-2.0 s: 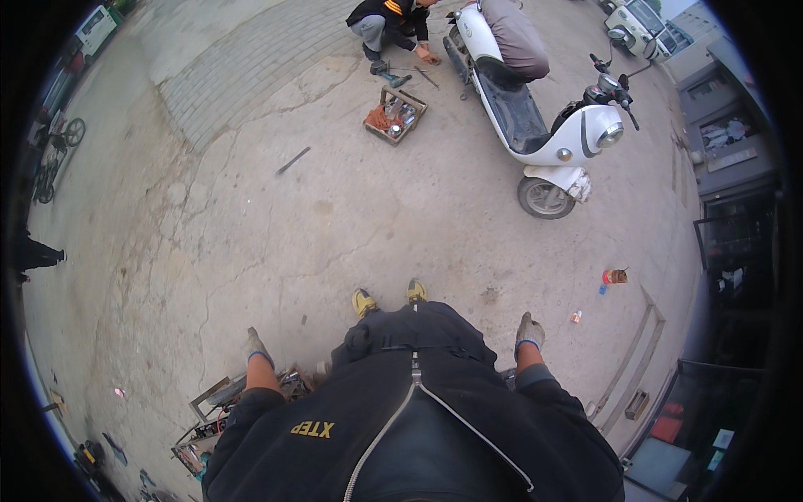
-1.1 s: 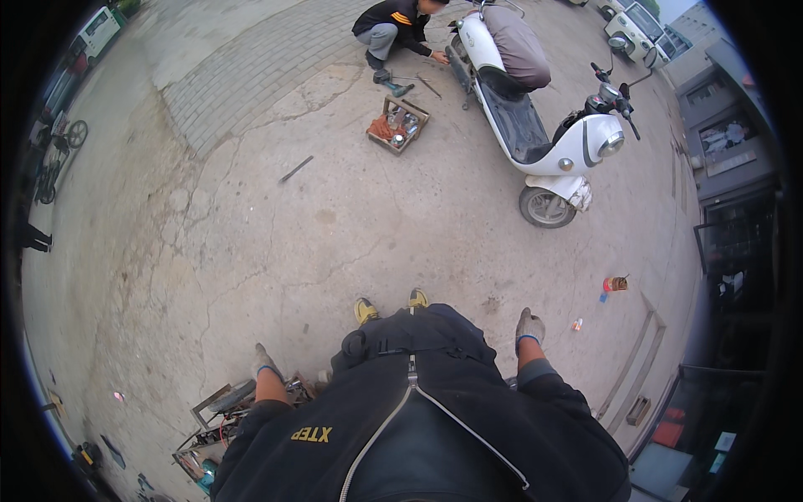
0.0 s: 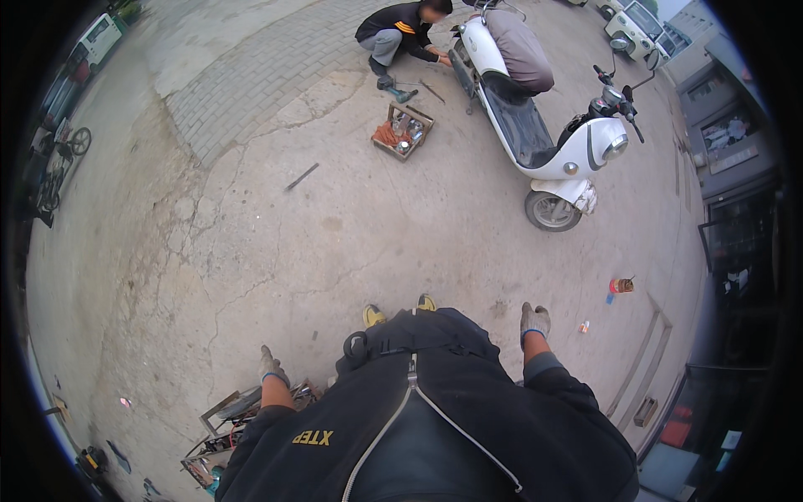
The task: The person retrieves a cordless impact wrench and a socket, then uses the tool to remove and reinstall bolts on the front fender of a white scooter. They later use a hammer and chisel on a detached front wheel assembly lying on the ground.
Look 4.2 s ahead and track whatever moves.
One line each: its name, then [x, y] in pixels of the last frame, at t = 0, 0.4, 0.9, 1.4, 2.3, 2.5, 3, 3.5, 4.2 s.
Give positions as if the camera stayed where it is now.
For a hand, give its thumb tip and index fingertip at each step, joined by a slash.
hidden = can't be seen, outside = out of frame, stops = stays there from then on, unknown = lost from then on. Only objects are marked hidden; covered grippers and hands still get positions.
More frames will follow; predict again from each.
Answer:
left hand: [263, 346]/[270, 357] [264, 348]/[271, 356] [277, 363]/[275, 361] [274, 369]/[270, 365] [267, 389]/[272, 390] [265, 384]/[272, 386] [150, 327]/[157, 332] [195, 366]/[206, 378] [189, 367]/[202, 364]
right hand: [526, 304]/[539, 310] [523, 304]/[535, 307] [521, 297]/[523, 306] [515, 288]/[511, 299] [375, 144]/[381, 148] [352, 145]/[361, 151] [292, 157]/[307, 166] [249, 152]/[250, 156] [115, 230]/[118, 232]

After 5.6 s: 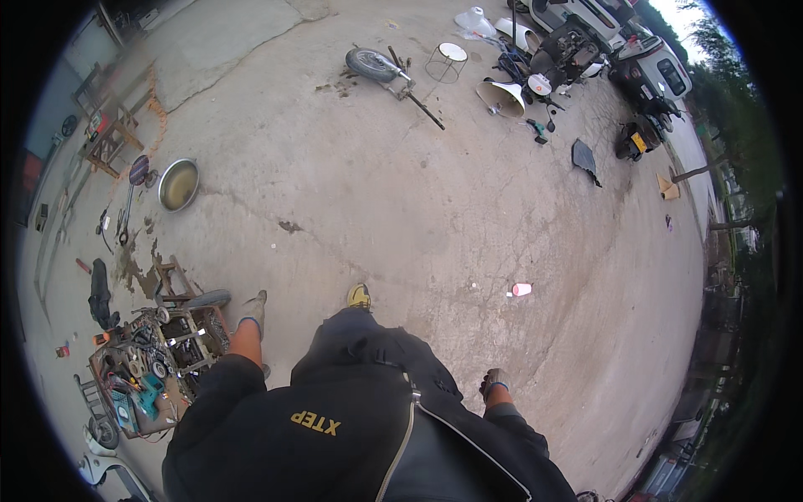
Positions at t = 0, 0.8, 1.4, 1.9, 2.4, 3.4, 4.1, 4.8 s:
wooden-handled hammer: hidden [397, 56] [397, 56] [397, 56] [397, 56] [397, 56] [408, 59] [421, 53]
left hand: [260, 291]/[257, 302] [270, 255]/[260, 271] [324, 129]/[315, 147] [329, 21]/[322, 31] [464, 110]/[473, 116] [431, 61]/[432, 67] [409, 83]/[404, 93] [430, 104]/[428, 111]
right hand: [489, 366]/[483, 368] [499, 164]/[496, 166] [520, 122]/[516, 126] [501, 46]/[503, 52] [421, 5]/[423, 7] [388, 39]/[396, 41] [403, 60]/[407, 62] [423, 54]/[419, 57]

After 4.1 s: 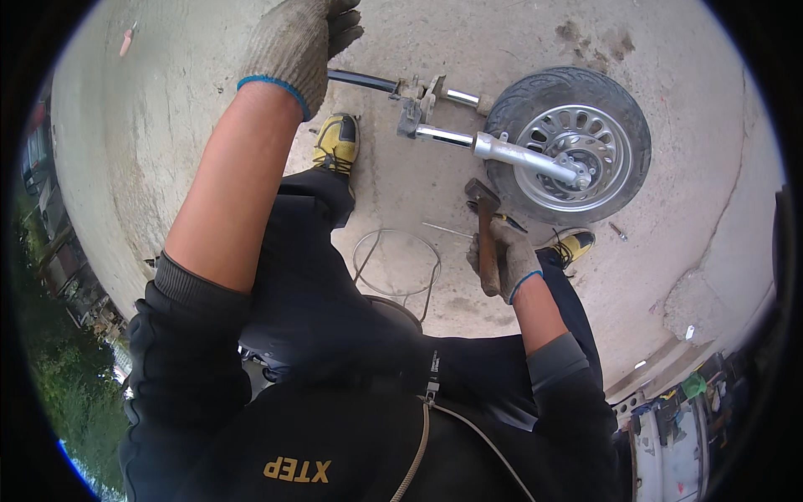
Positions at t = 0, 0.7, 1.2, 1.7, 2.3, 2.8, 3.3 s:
wooden-handled hammer: [486, 232] [439, 259] [430, 219] [436, 238] [428, 264] [387, 263] [407, 266]
left hand: [357, 18]/outside [272, 53]/[268, 30] [256, 65]/[257, 48] [239, 25]/[254, 20] [310, 100]/[328, 115] [313, 98]/[331, 106] [349, 133]/[342, 121]
right hand: [497, 224]/[484, 228] [433, 259]/[444, 243] [423, 217]/[439, 199] [425, 240]/[444, 214] [417, 278]/[446, 246] [385, 277]/[413, 244] [400, 274]/[432, 247]

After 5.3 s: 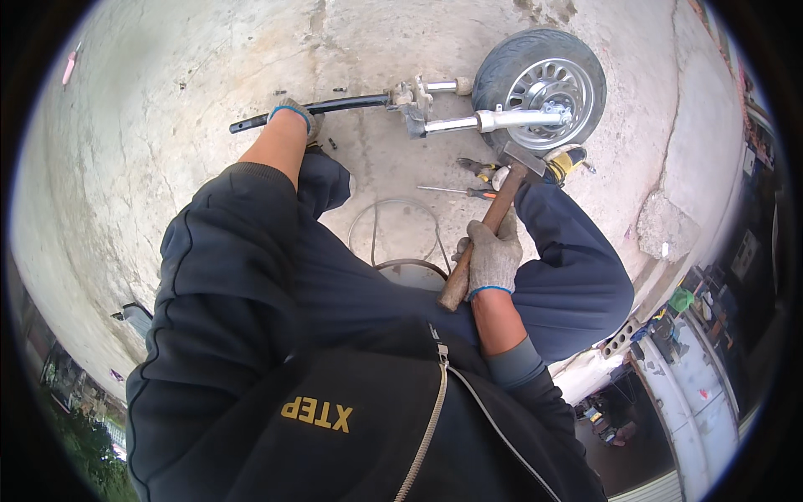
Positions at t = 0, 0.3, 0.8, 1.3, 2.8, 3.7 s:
wooden-handled hammer: [496, 216] [469, 222] [473, 218] [491, 221] [502, 221] [491, 219]
left hand: [318, 118]/[304, 112] [315, 116]/[301, 112] [315, 126]/[302, 119] [311, 130]/[297, 126] stops
right hand: [473, 225]/[496, 202] [453, 235]/[472, 208] [458, 228]/[474, 203] [468, 230]/[485, 208] [475, 225]/[497, 204] [466, 230]/[485, 203]

